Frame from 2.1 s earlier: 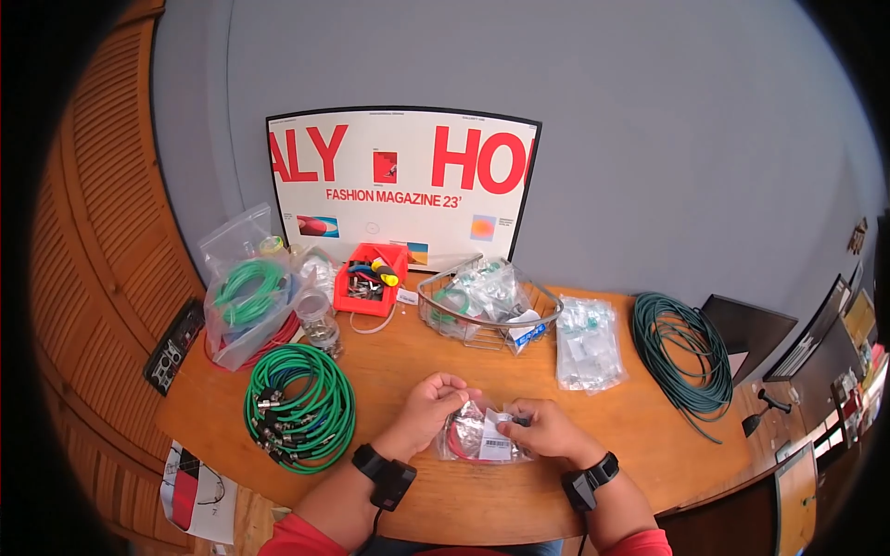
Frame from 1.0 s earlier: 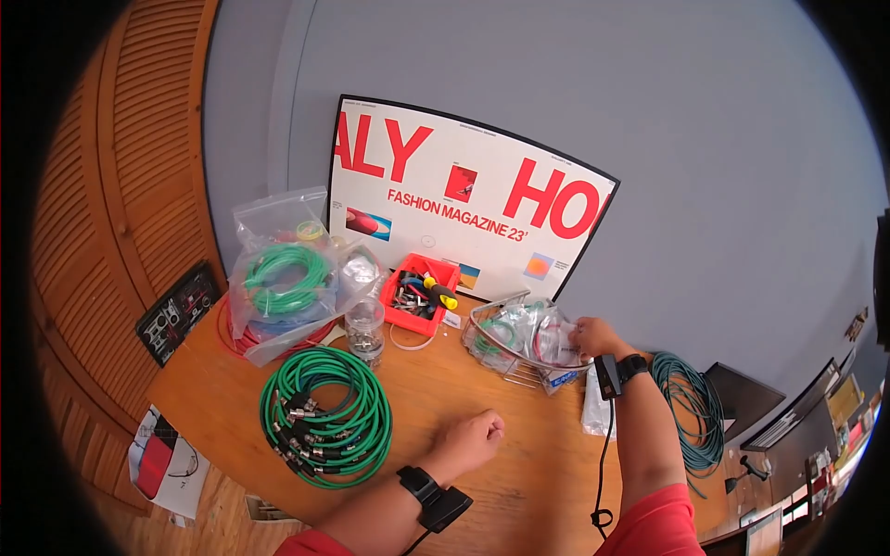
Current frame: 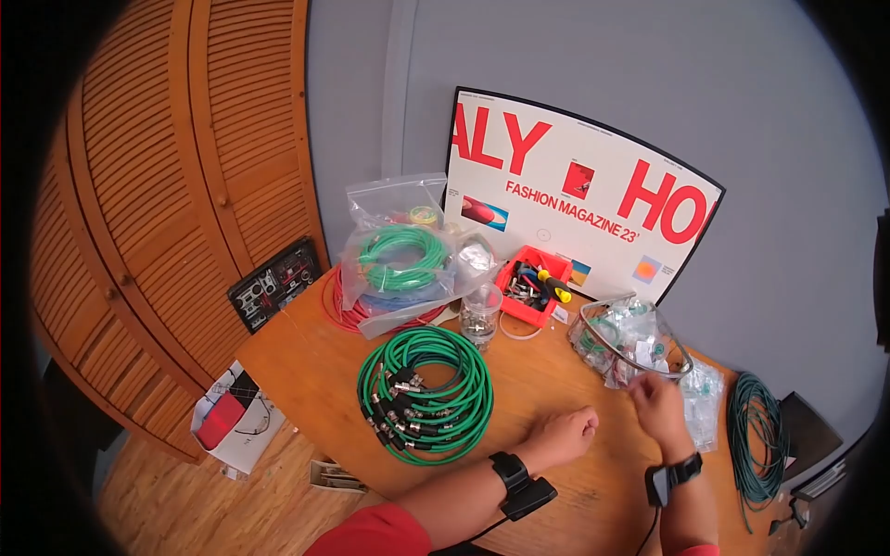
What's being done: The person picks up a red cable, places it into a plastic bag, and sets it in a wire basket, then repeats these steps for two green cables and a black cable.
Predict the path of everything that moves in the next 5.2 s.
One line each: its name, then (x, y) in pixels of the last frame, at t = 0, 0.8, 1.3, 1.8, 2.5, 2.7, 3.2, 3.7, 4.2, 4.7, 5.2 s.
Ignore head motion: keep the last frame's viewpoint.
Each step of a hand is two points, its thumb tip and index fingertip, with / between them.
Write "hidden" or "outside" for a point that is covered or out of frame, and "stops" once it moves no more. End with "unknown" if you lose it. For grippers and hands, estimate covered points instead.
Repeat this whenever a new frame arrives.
short dark green-black cable: hidden hidden (450, 384) (474, 314) (651, 416) (651, 410) (625, 437) (634, 463) (625, 469) (622, 476) (600, 471)
left hand: (591, 430)/(590, 424) (575, 402)/(572, 389) (460, 373)/(455, 361) (409, 341)/(410, 332) (618, 425)/(622, 424) (614, 417)/(629, 412) (628, 454)/(625, 443) (627, 456)/(620, 466) (632, 469)/(625, 471) (626, 460)/(631, 451) (605, 457)/(607, 450)
right hand: (635, 388)/(636, 387) (608, 477)/(611, 476) (612, 479)/(611, 475) (612, 477)/(611, 473) (652, 441)/(642, 452) (661, 434)/(662, 440) (605, 490)/(608, 480) (646, 469)/(651, 462) (643, 461)/(645, 451) (644, 458)/(637, 451) (707, 442)/(725, 438)

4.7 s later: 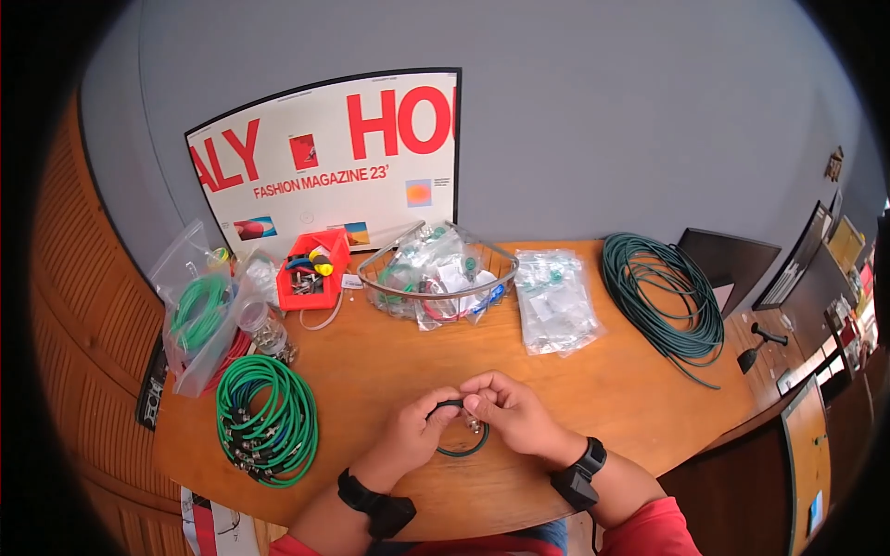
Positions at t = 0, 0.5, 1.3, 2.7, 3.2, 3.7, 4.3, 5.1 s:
short dark green-black cable: (459, 427) (445, 426) (441, 425) (461, 420) (474, 387) (465, 414) (463, 415) (467, 391)
clear plastic bag with white label: hidden (555, 303) (509, 308) (434, 376) (446, 387) (455, 399) (460, 402) (424, 371)
left hand: (454, 407)/(457, 394) (440, 409)/(441, 401) (435, 397)/(431, 381) (408, 373)/(414, 378) (422, 387)/(434, 395) (427, 388)/(441, 402) (445, 396)/(458, 400) (397, 370)/(416, 364)
right hand: (470, 399)/(461, 393) (584, 333)/(606, 317) (533, 352)/(531, 350) (468, 402)/(472, 394) (493, 374)/(504, 360) (477, 402)/(482, 384) (468, 403)/(472, 384) (483, 379)/(483, 371)

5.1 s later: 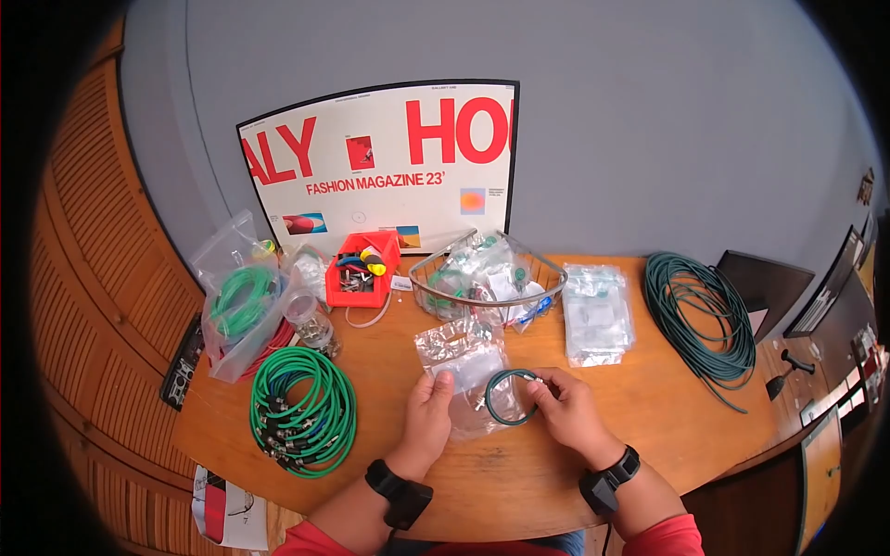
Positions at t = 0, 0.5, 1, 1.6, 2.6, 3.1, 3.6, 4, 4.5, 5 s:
short dark green-black cable: (510, 398) (496, 424) (475, 431) (512, 381) (509, 411) (498, 425) (495, 418) (497, 420) (494, 418) (474, 395)
clear plastic bag with white label: (470, 375) (438, 362) (478, 381) (494, 361) (499, 421) (499, 432) (498, 426) (498, 426) (495, 423) (474, 399)
left hand: (446, 372)/(464, 368) (422, 364)/(424, 356) (465, 387)/(471, 365) (456, 386)/(469, 368) (477, 393)/(494, 394) (490, 398)/(506, 397) (484, 393)/(499, 382) (490, 395)/(503, 381) (489, 403)/(491, 384) (458, 376)/(466, 364)
right hand: (528, 387)/(527, 378) (506, 413)/(500, 401) (489, 421)/(479, 418) (528, 381)/(522, 376) (525, 397)/(529, 382) (518, 401)/(519, 389) (508, 418)/(517, 399) (524, 408)/(527, 400) (530, 400)/(535, 398) (512, 405)/(524, 399)

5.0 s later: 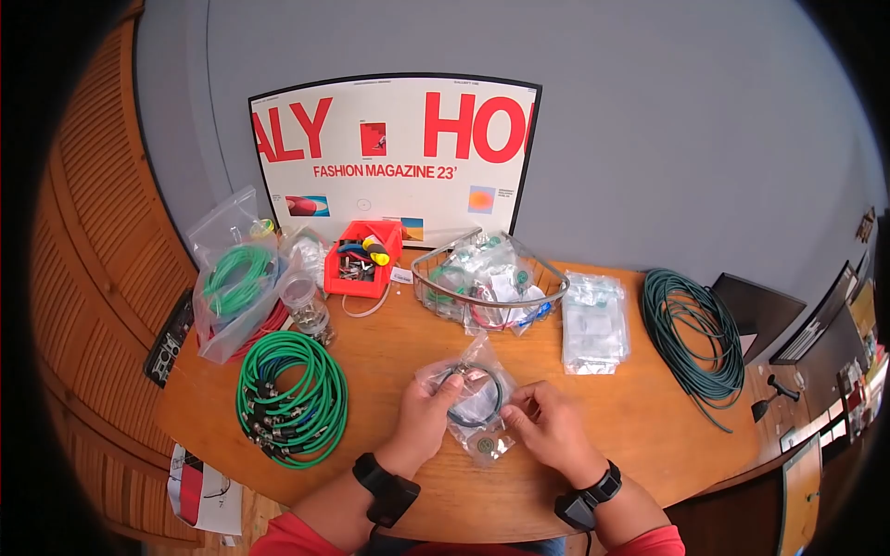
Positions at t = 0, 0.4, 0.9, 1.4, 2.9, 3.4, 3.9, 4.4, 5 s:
short dark green-black cable: (473, 395) (472, 398) (456, 391) (452, 387) (468, 388) (483, 399) (477, 399) (480, 392) (503, 395)
clear plastic bag with white label: (473, 399) (472, 401) (458, 389) (464, 384) (475, 385) (486, 395) (483, 398) (480, 386) (503, 390)
left hand: (459, 374)/(467, 363) (468, 380)/(470, 368) (451, 369)/(455, 364) (436, 368)/(426, 360) (445, 369)/(443, 351) (463, 382)/(461, 364) (458, 376)/(469, 364) (455, 376)/(462, 357) (478, 396)/(479, 383)
right hand: (511, 408)/(523, 402) (503, 415)/(507, 411) (514, 398)/(515, 393) (516, 396)/(511, 401) (511, 402)/(508, 408) (518, 405)/(531, 393) (513, 411)/(521, 398) (506, 405)/(501, 394) (529, 392)/(540, 390)

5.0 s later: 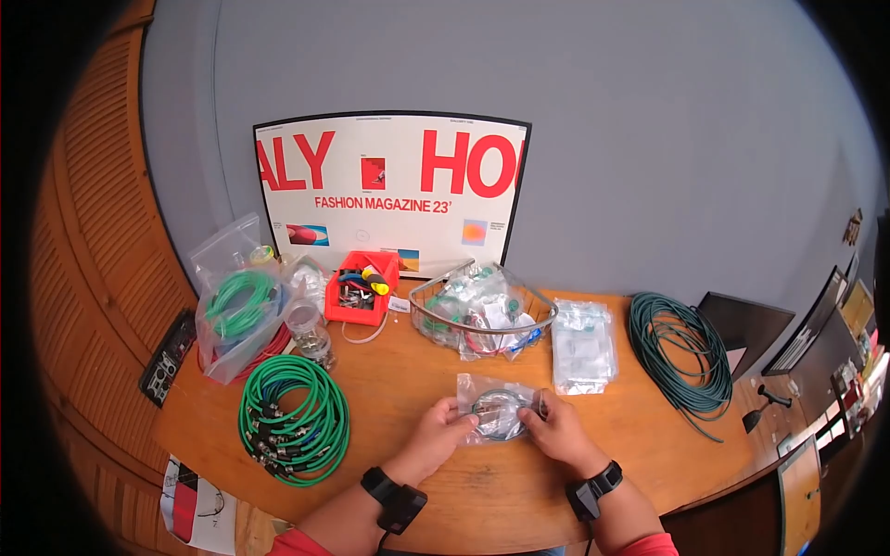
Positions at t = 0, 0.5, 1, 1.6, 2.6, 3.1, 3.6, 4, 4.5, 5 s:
short dark green-black cable: (498, 414) (532, 293) (502, 317) (518, 317) stops
clear plastic bag with white label: (498, 410) (529, 288) (495, 312) (514, 313) stops
short bright green cable: hidden hidden hidden hidden (293, 406) (285, 400) (299, 373) (478, 398) (480, 364) (449, 416)
left hand: (475, 416)/(475, 403) (483, 430)/(479, 415) (483, 431)/(481, 417) (481, 431)/(479, 418) (332, 398)/(314, 392) (278, 372)/(270, 374) (252, 352)/(260, 361) (425, 366)/(438, 378) (387, 359)/(417, 359) (463, 407)/(461, 389)
right hand: (522, 411)/(533, 409) (550, 290)/(560, 289) (501, 310)/(513, 294) (494, 340)/(507, 341) (508, 443)/(514, 436) (510, 444)/(515, 437) (505, 444)/(511, 431) (506, 421)/(496, 408) (551, 388)/(557, 394) (490, 475)/(485, 465)

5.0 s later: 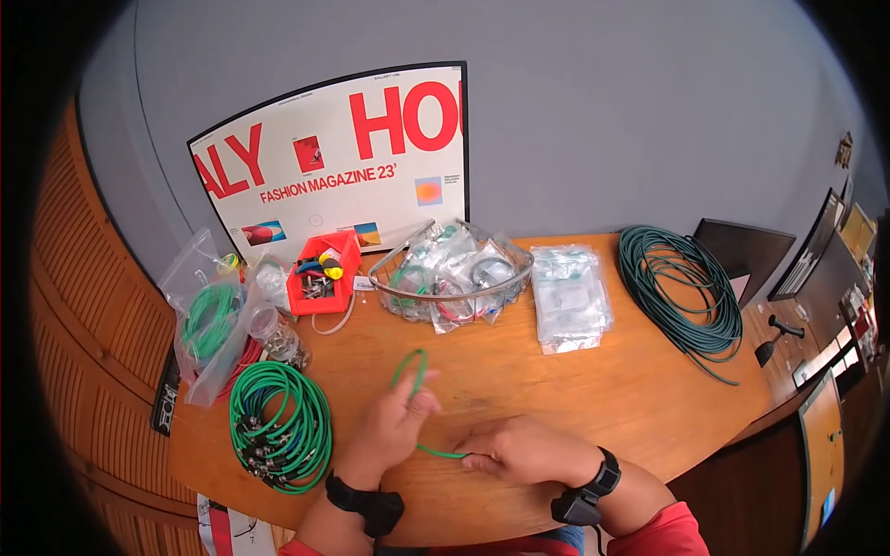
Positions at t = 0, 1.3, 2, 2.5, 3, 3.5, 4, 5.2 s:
short bright green cable: (419, 403) (454, 424) (475, 403) (467, 394) (463, 389) (467, 386) (464, 389) (458, 399)
left hand: (428, 394)/(429, 370) (425, 401)/(454, 424) (451, 401)/(452, 406) (441, 400)/(451, 397) (448, 406)/(442, 391) (446, 399)/(445, 390) (441, 396)/(449, 390) (447, 404)/(446, 395)
right hand: (475, 462)/(470, 450) (480, 408)/(470, 412) (491, 411)/(489, 401) (484, 402)/(485, 386) (476, 406)/(477, 396) (478, 401)/(478, 393) (477, 400)/(475, 394) (583, 335)/(604, 315)

